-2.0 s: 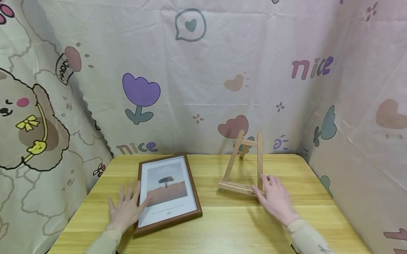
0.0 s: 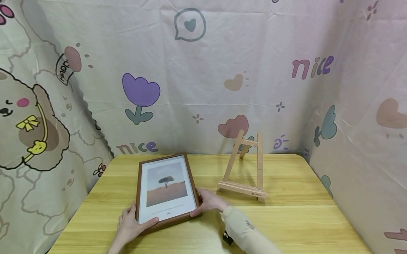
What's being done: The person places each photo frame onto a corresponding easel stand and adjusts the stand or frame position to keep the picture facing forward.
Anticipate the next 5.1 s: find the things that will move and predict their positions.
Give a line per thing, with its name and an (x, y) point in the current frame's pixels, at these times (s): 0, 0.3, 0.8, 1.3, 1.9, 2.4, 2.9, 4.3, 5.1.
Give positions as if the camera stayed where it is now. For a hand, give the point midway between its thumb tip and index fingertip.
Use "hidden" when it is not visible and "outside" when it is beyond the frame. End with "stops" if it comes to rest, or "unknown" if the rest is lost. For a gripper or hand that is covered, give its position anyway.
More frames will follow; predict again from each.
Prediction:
brown wooden photo frame with tree picture: (167, 191) (167, 191) (167, 191) (166, 191) (167, 190) (167, 187) (167, 185) (167, 181) (166, 176)
right hand: (188, 204) (188, 206) (188, 204) (189, 204) (189, 203) (188, 203) (188, 203) (190, 199) (190, 196)

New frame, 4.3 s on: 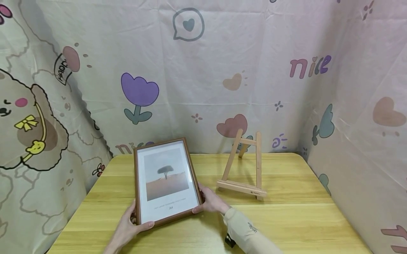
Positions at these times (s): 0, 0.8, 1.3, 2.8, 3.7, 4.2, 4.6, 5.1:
brown wooden photo frame with tree picture: (167, 181) (166, 176) (166, 173) (174, 167) (183, 164) (189, 162) (194, 161) (200, 160)
left hand: (139, 212) (137, 210) (138, 207) (146, 202) (154, 198) (160, 196) (164, 194) (171, 192)
right hand: (190, 198) (190, 195) (192, 193) (201, 191) (209, 191) (215, 191) (219, 191) (225, 191)

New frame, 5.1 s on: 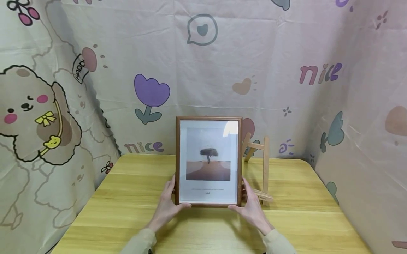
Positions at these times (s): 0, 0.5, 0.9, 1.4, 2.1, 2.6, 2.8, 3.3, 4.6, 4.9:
brown wooden photo frame with tree picture: (209, 162) (217, 160) (223, 158) (231, 155) (241, 153) (247, 150) (250, 150) (255, 149) (258, 151) (258, 152)
left hand: (178, 192) (187, 188) (192, 185) (199, 182) (208, 176) (214, 173) (217, 172) (222, 170) stops
right hand: (232, 193) (241, 193) (247, 193) (254, 191) (262, 188) (268, 186) (270, 185) (275, 184) stops

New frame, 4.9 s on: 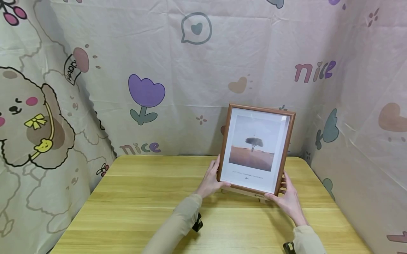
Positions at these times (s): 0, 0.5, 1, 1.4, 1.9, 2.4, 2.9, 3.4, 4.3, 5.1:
brown wooden photo frame with tree picture: (254, 151) (254, 151) (254, 151) (254, 151) (254, 151) (254, 151) (253, 151) (253, 151) (249, 151) (246, 151)
left hand: (221, 170) (221, 170) (221, 170) (221, 170) (217, 173) (220, 174) (220, 174) (219, 174) (216, 175) (213, 175)
right hand: (273, 184) (273, 183) (272, 183) (272, 183) (272, 185) (270, 184) (270, 185) (269, 184) (267, 184) (264, 184)

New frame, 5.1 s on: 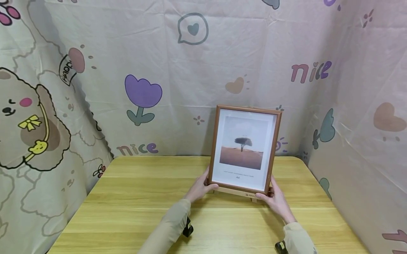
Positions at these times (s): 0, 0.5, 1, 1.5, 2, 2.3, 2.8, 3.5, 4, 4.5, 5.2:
brown wooden photo frame with tree picture: (243, 151) (241, 151) (238, 150) (235, 150) (233, 150) (231, 149) (228, 150) (223, 149) (218, 149) (216, 149) (214, 149)
small light wooden easel stand: (235, 193) (233, 192) (231, 193) (229, 193) (227, 193) (225, 192) (223, 193) (219, 193) (216, 193) (214, 192) (212, 192)
left hand: (210, 175) (208, 176) (205, 177) (202, 177) (200, 178) (198, 178) (195, 179) (191, 180) (187, 181) stops
right hand: (261, 184) (259, 183) (256, 183) (254, 182) (251, 182) (250, 182) (247, 182) (243, 181) (238, 181) (236, 180) (234, 179)

